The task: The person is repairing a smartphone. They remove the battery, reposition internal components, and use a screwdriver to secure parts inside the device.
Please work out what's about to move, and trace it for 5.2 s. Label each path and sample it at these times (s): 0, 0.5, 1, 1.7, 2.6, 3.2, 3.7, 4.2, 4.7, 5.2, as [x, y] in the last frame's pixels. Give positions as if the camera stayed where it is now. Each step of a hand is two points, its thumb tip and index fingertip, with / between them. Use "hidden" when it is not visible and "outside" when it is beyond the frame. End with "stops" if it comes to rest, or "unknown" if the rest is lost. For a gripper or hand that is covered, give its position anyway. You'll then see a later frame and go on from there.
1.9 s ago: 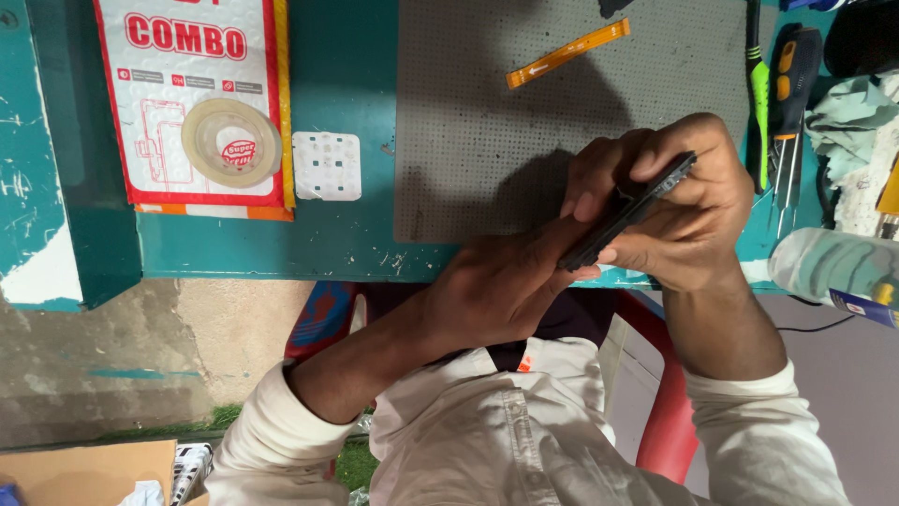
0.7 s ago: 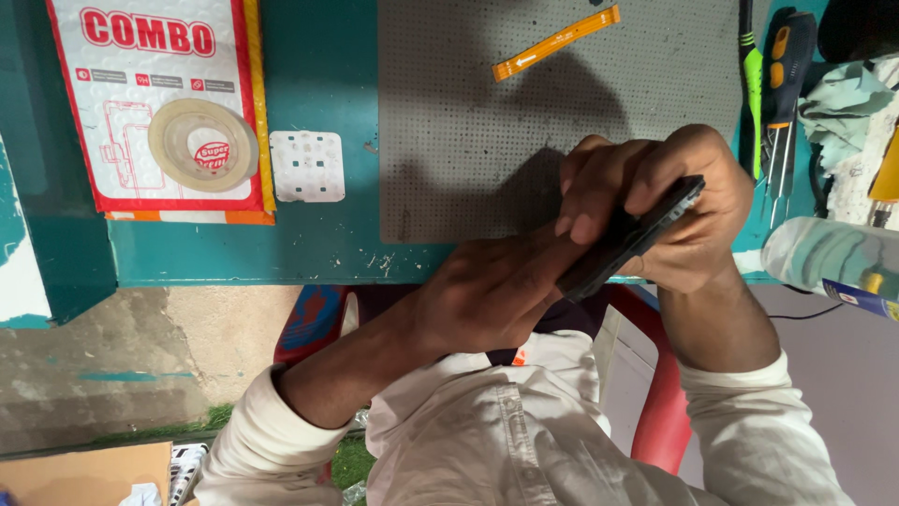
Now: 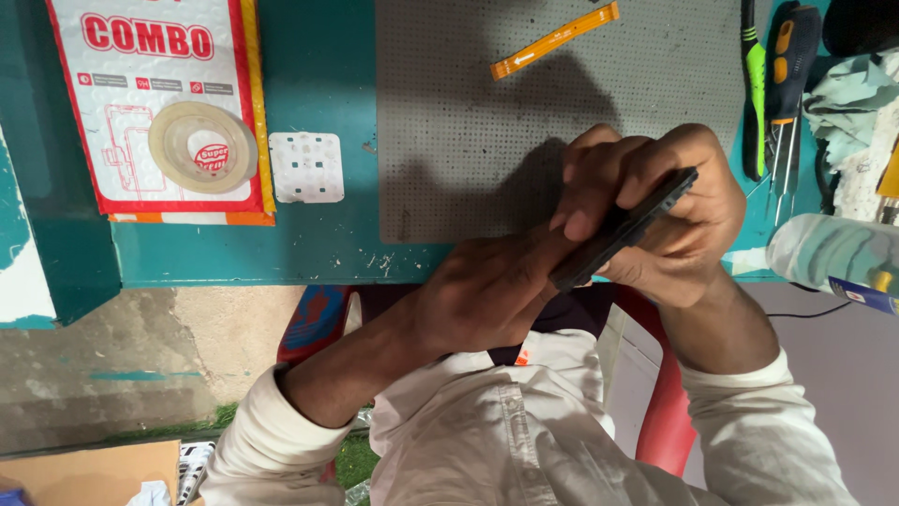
opened smartphone: [625, 228] [608, 184] [600, 174] [564, 169] [540, 165] [533, 148] [535, 153] [533, 154] [531, 153] [529, 140]
left hand: [574, 273]/[573, 229] [564, 253]/[563, 193] [565, 251]/[564, 188] [527, 177]/[538, 176] [511, 130]/[536, 120] [499, 107]/[527, 104] [501, 110]/[524, 115] [496, 115]/[522, 118] [495, 112]/[522, 108] [499, 109]/[517, 100]
right hand: [597, 266]/[642, 189] [588, 243]/[628, 147] [567, 205]/[613, 141] [641, 189]/[619, 78] [606, 139]/[573, 36] [598, 132]/[561, 14] [602, 129]/[563, 9] [593, 133]/[559, 16] [581, 145]/[563, 14] [601, 126]/[565, 8]

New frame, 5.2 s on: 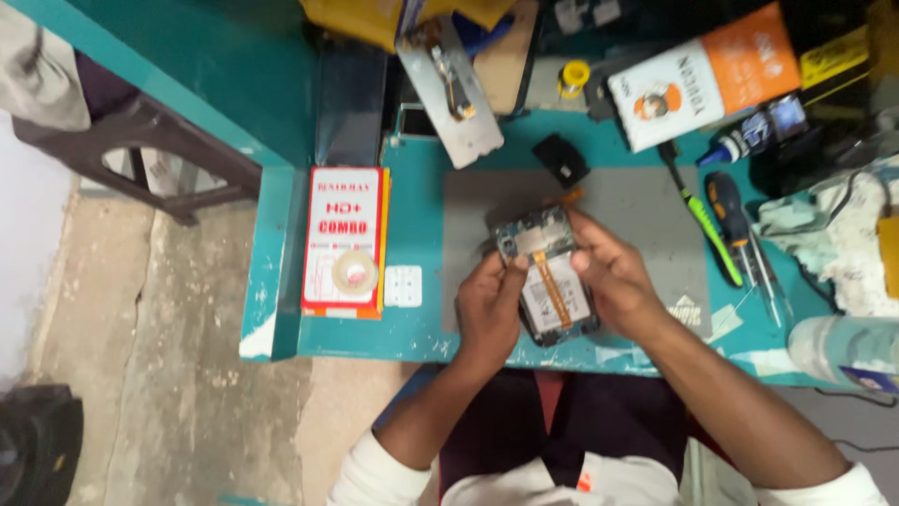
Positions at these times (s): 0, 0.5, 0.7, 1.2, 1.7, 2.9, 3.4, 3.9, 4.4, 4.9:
opened smartphone: [545, 275] [538, 271] [536, 271] [536, 273] [546, 272] [555, 272] [557, 273] [537, 263] [512, 262] [513, 262]
orange flex ribbon cable: [569, 198] [569, 198] [569, 198] [569, 198] [569, 198] [569, 198] [569, 198] [569, 198] [569, 198] [540, 222]
left hand: [523, 260]/[536, 256] [515, 257]/[531, 260] [514, 257]/[530, 259] [513, 257]/[528, 257] [530, 270]/[537, 261] [549, 286]/[543, 284] [547, 289]/[545, 278] [521, 266]/[530, 255] [488, 242]/[496, 233] [494, 247]/[500, 239]
right hand: [577, 256]/[553, 209] [579, 259]/[547, 202] [566, 277]/[551, 203] [554, 264]/[551, 204] [556, 259]/[551, 221] [558, 269]/[567, 241] [557, 273]/[568, 247] [565, 249]/[572, 209] [575, 221]/[564, 202] [566, 220]/[567, 216]

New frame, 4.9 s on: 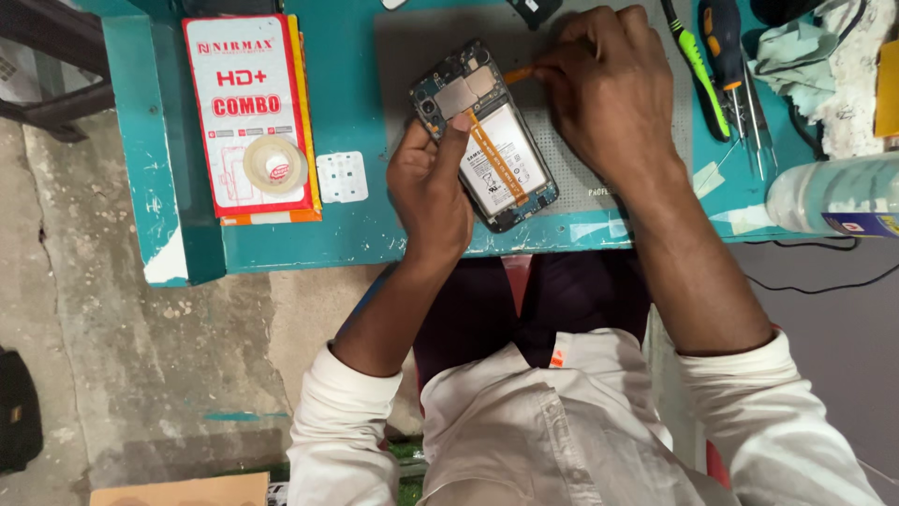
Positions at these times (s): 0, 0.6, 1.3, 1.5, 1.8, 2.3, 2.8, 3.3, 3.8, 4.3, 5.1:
opened smartphone: [485, 136] [483, 144] [482, 144] [483, 146] [481, 146] [478, 149] [479, 149] [474, 153] stops
orange flex ribbon cable: [514, 76] [525, 74] [536, 38] [561, 7] [547, 135] [523, 156] [512, 158] [506, 169] [507, 174] stops
left hand: [458, 120]/[466, 109] [461, 124]/[466, 109] [459, 118]/[467, 106] [460, 121]/[469, 104] [461, 121]/[466, 105] [465, 120]/[467, 109] [462, 125]/[464, 115] [473, 125]/[464, 112] [473, 128]/[463, 116] [470, 131]/[461, 119] [471, 137]/[462, 125]
right hand: [548, 74]/[549, 69] [566, 78]/[563, 59] [584, 70]/[589, 65] [590, 52]/[598, 50] [583, 186]/[589, 175] [554, 215]/[561, 199] [545, 212]/[549, 196] [538, 219]/[541, 201] [535, 226]/[544, 203] [535, 228]/[548, 179] [543, 223]/[545, 191]

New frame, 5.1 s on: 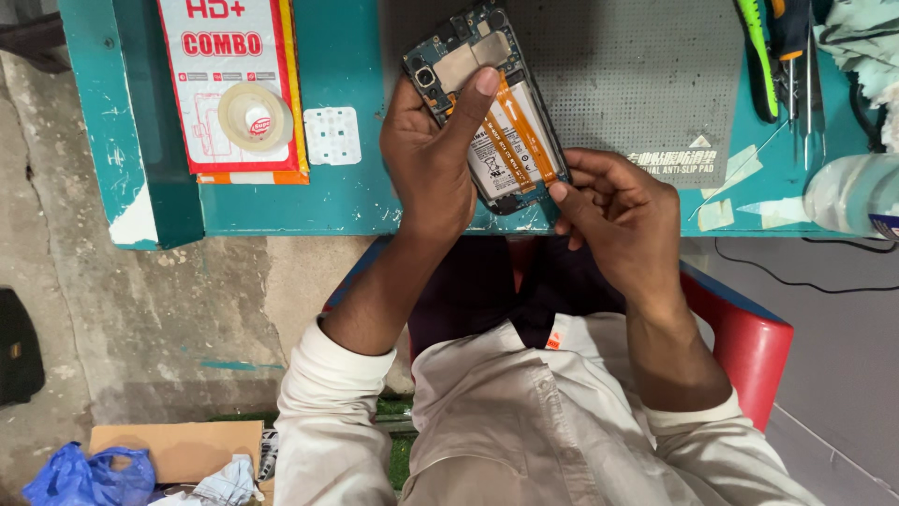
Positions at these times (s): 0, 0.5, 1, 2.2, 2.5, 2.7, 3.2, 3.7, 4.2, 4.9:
opened smartphone: [487, 110] [490, 110] [489, 109] [490, 116] [493, 122] [492, 124] [518, 147] [537, 171] [539, 187] [541, 161]
left hand: [482, 83]/[472, 67] [491, 88]/[478, 65] [486, 97]/[474, 69] [489, 96]/[477, 72] [499, 109]/[487, 83] [500, 110]/[484, 85] [533, 167]/[511, 131] [543, 185]/[517, 143] [541, 189]/[521, 159] [550, 170]/[517, 133]
right hand: [557, 189]/[561, 152] [557, 186]/[561, 159] [557, 190]/[562, 161] [557, 195]/[563, 166] [556, 193]/[562, 165] [560, 188]/[563, 158] [555, 158]/[570, 120] [565, 163]/[573, 143] [569, 176]/[576, 150] [568, 156]/[580, 141]

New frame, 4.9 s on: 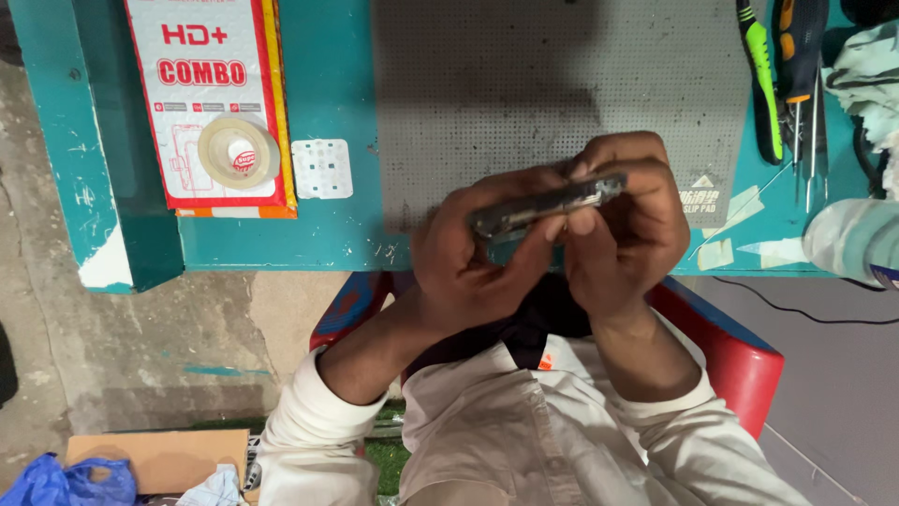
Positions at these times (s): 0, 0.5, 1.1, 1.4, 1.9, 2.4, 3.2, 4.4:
opened smartphone: [548, 211] [536, 186] [540, 169] [504, 156] [492, 156] [487, 160] [494, 162] [487, 156]
orange flex ribbon cable: hidden [562, 237] [552, 210] [548, 198] [530, 159] [522, 163] [532, 161] [523, 159]
left hand: [558, 222]/[525, 185] [552, 208]/[518, 165] [530, 197]/[518, 158] [499, 146]/[492, 130] [489, 125]/[475, 102] [466, 132]/[427, 92] [474, 139]/[422, 63] [465, 142]/[410, 68]
right hand: [576, 207]/[588, 186] [570, 199]/[580, 162] [560, 175]/[571, 158] [530, 125]/[535, 116] [537, 193]/[545, 127] [541, 217]/[542, 149] [544, 214]/[549, 144] [535, 218]/[551, 128]

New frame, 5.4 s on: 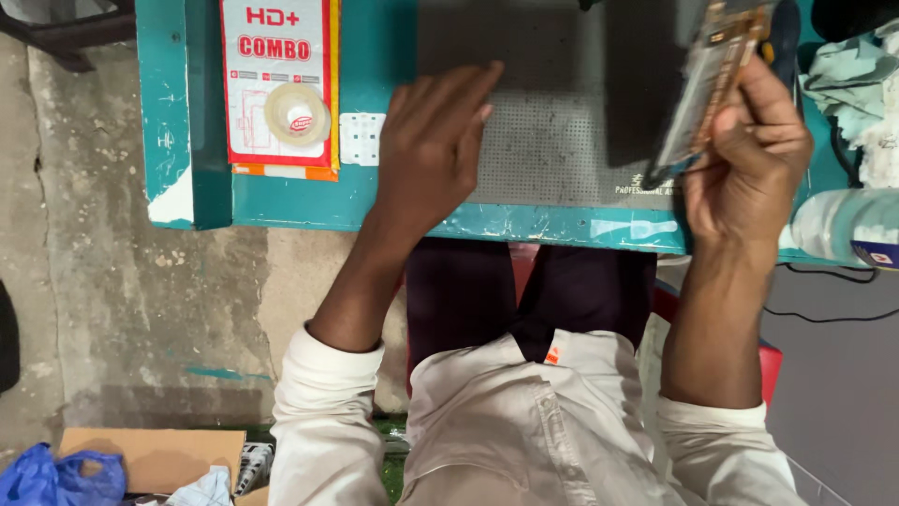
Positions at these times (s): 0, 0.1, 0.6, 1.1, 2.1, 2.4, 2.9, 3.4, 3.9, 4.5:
opened smartphone: [711, 87] [711, 91] [631, 108] [580, 130] [559, 136] [556, 136] stops
orange flex ribbon cable: [728, 87] [729, 88] [665, 104] [601, 120] [570, 120] [569, 122] [564, 126] stops
left hand: [481, 105]/[492, 64] [481, 108]/[496, 80] [485, 125]/[478, 111] [478, 125]/[468, 122] [489, 123]/[481, 111] [487, 121]/[479, 107] [486, 125]/[485, 105] [497, 120]/[485, 98] [489, 125]/[488, 98] [504, 140]/[492, 122]
right hand: [716, 108]/[727, 51] [730, 104]/[742, 53] [685, 115]/[703, 83] [634, 115]/[627, 90] [598, 105]/[589, 77] [616, 90]/[605, 62] [615, 97]/[606, 61] [617, 97]/[602, 61] [621, 94]/[605, 64] [755, 56]/[777, 28]

